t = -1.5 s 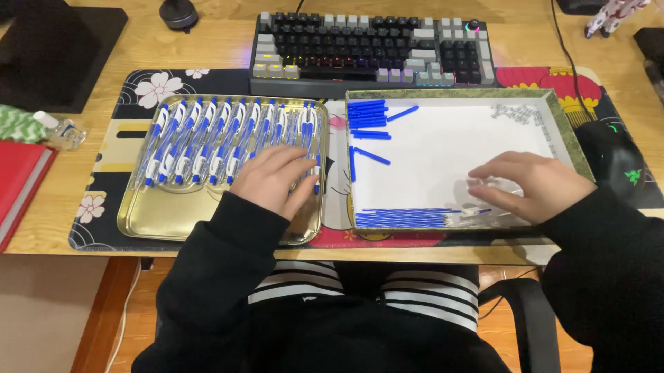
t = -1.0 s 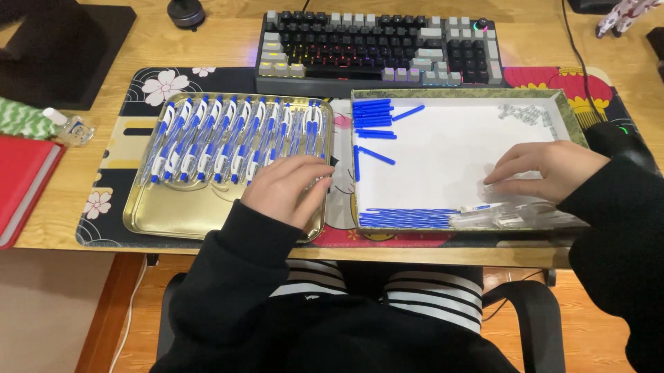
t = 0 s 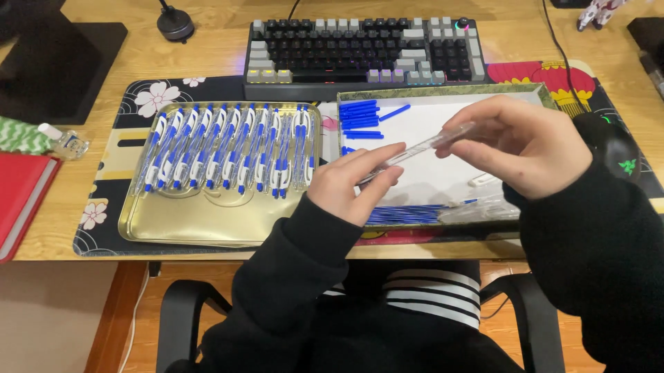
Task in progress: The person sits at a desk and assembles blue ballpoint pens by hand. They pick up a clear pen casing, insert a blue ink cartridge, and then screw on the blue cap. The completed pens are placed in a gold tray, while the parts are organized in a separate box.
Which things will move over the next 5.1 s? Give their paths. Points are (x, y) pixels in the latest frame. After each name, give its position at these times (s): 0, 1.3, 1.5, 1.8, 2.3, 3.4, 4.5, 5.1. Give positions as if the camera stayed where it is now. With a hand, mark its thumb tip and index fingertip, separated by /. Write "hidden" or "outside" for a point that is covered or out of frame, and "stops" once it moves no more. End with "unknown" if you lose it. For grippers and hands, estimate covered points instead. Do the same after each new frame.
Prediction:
clear pen casing with white clip: (420, 148) (306, 154) (278, 137) (351, 169) (371, 177) (370, 173) (356, 170) (319, 157)
small metal spring: hidden hidden (507, 130) (483, 138) (413, 163) (407, 162) hidden hidden
left hand: (397, 172)/(402, 148) (309, 144)/(315, 147) (285, 127)/(294, 125) (373, 174)/(363, 158) (386, 181)/(390, 163) (384, 179)/(385, 163) (376, 173)/(379, 156) (336, 157)/(338, 140)
right hand: (457, 150)/(448, 130) (511, 117)/(517, 125) (507, 127)/(519, 132) (514, 108)/(519, 107) (423, 161)/(421, 161) (416, 168)/(413, 163) (410, 181)/(401, 144) (385, 215)/(388, 213)

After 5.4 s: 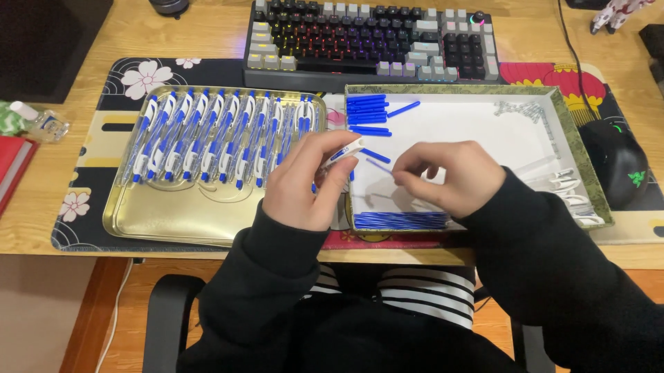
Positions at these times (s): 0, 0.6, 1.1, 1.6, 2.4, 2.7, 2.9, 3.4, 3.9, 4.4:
clear pen casing with white clip: (331, 161) (351, 182) (326, 168) (331, 171) (339, 175) (333, 183) (327, 184) (342, 194) (352, 196) (349, 196)
thin blue ink cartridge: (392, 173) (415, 170) (413, 170) (486, 121) (378, 153) hidden hidden hidden hidden hidden
left hand: (350, 159)/(353, 138) (381, 181)/(387, 172) (369, 159)/(370, 156) (391, 169)/(400, 165) (368, 167)/(361, 161) (369, 177)/(364, 172) (360, 175)/(358, 173) (377, 187)/(374, 186) (388, 193)/(383, 191) (385, 194)/(379, 193)
right hand: (398, 178)/(394, 177) (410, 175)/(402, 168) (414, 173)/(412, 168) (460, 133)/(461, 133) (385, 159)/(379, 131) (374, 173)/(375, 140) (375, 168)/(379, 138) (384, 160)/(390, 136) (388, 152)/(391, 145) (383, 149)/(385, 142)

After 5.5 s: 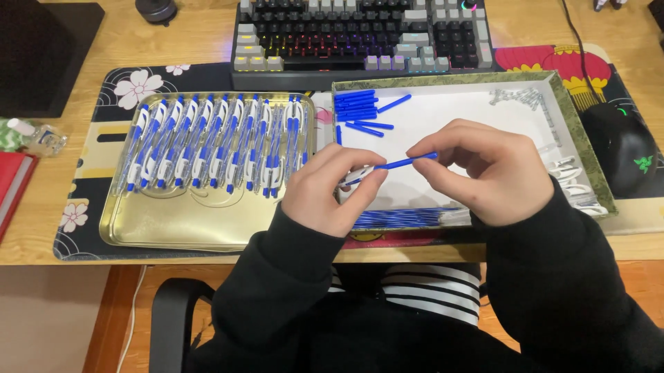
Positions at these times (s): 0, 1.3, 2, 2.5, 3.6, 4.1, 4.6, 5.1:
clear pen casing with white clip: (350, 180) (367, 186) (373, 173) (306, 143) (126, 103) (169, 117) (163, 119) (159, 120)
blue plastic pen cap: (407, 162) (399, 174) (408, 148) (319, 111) (140, 82) hidden hidden hidden
left hand: (380, 174)/(385, 163) (402, 186)/(399, 169) (399, 170)/(401, 135) (322, 138)/(336, 130) (135, 95)/(131, 91) (172, 123)/(170, 105) (173, 118)/(166, 115) (172, 116)/(166, 109)
right hand: (416, 164)/(408, 155) (407, 179)/(398, 167) (426, 169)/(411, 118) (408, 173)/(388, 130) (409, 178)/(382, 163) (440, 168)/(409, 159) (431, 167)/(405, 156) (460, 177)/(455, 159)

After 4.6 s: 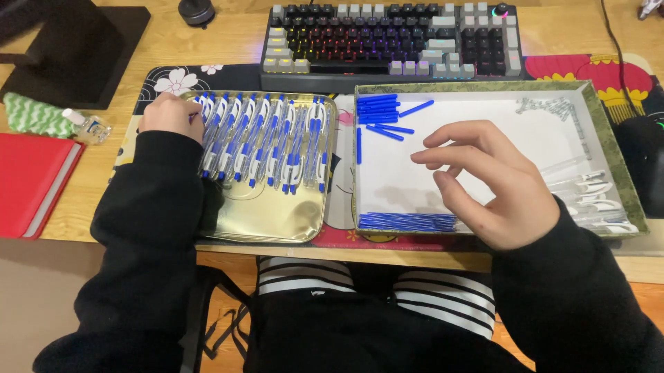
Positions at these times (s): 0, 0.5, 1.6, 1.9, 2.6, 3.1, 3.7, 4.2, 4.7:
clear pen casing with white clip: (194, 115) (191, 115) (182, 132) stops
clear pen casing with white clip: hidden hidden (531, 178) (532, 175) (437, 138) (398, 129) (418, 155) (428, 162) (429, 164)
left hand: (202, 115)/(197, 111) (202, 112)/(197, 106) (261, 120)/(271, 114) (272, 121)/(283, 115) (428, 159)/(431, 131) (383, 159)/(399, 133) (403, 179)/(416, 153) (411, 187)/(423, 160) (413, 186)/(427, 161)
right hand: (443, 172)/(417, 159) (477, 185)/(474, 167) (522, 174)/(516, 171) (529, 179)/(520, 173) (441, 141)/(440, 123) (483, 140)/(514, 114) (494, 149)/(545, 122) (510, 138)/(539, 107) (507, 151)/(534, 167)

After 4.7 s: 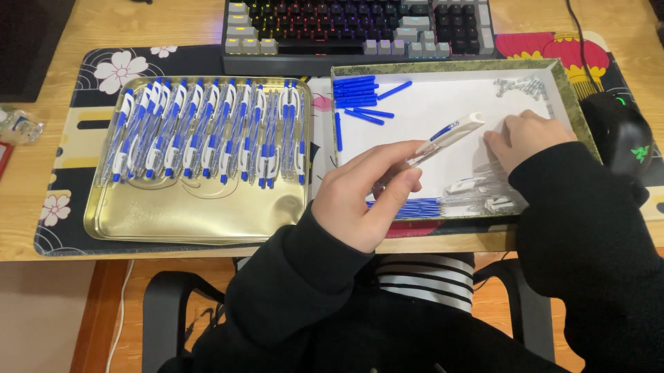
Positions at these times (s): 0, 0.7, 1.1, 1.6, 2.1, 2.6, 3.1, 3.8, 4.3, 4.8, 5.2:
clear pen casing with white clip: (427, 151) (419, 172) (416, 176) (417, 173) (406, 172) (361, 160) (349, 151) (335, 143) (365, 162) (347, 156) (353, 161)
small metal spring: hidden hidden (473, 127) (456, 137) hidden hidden hidden hidden hidden hidden hidden
thin blue ink cartridge: hidden hidden hidden hidden hidden (393, 207) (398, 192) (430, 155) (432, 162) (451, 127) (473, 106)
left hand: (412, 175)/(423, 147) (398, 180)/(430, 147) (413, 187)/(436, 138) (414, 185)/(444, 139) (409, 181)/(424, 125) (366, 167)/(386, 138) (357, 154)/(371, 126) (349, 144)/(365, 108) (390, 164)/(390, 163) (376, 155)/(377, 151) (384, 158)/(384, 159)
right hand: (486, 131)/(511, 146) (491, 140)/(481, 145) (493, 110)/(490, 105) (460, 140)/(461, 123) (445, 148)/(447, 122) (394, 210)/(395, 200) (395, 193)/(398, 191) (438, 158)/(426, 155) (441, 164)/(430, 174) (446, 129)/(443, 131) (483, 100)/(488, 97)

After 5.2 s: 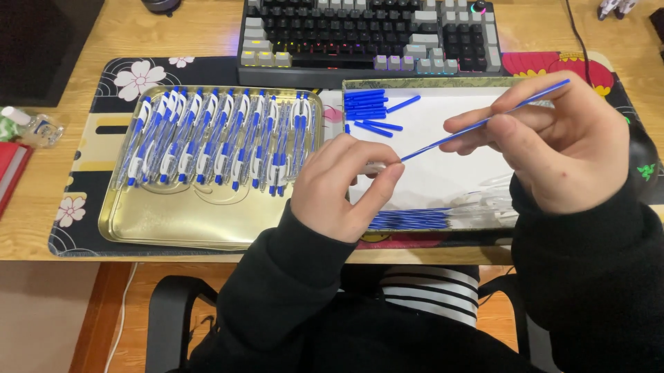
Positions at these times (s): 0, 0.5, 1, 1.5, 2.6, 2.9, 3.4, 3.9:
clear pen casing with white clip: (365, 170) (346, 164) (321, 166) (300, 166) (295, 162) (302, 158) (350, 164) (362, 164)
thin blue ink cartridge: (483, 121) (444, 133) hidden hidden hidden hidden hidden hidden
blue plastic pen cap: hidden (380, 126) (380, 126) (377, 128) (379, 118) (392, 128) (418, 144) (417, 146)
left hand: (395, 169)/(395, 169) (374, 159)/(373, 152) (347, 162)/(345, 155) (323, 161)/(324, 155) (321, 158)/(321, 146) (326, 146)/(332, 129) (382, 156)/(387, 142) (392, 160)/(397, 147)
right hand: (493, 116)/(497, 113) (455, 128)/(448, 132) (388, 145)/(383, 114) (376, 129)/(382, 129) (387, 129)/(379, 108) (393, 135)/(383, 121) (419, 149)/(405, 140) (418, 150)/(405, 145)

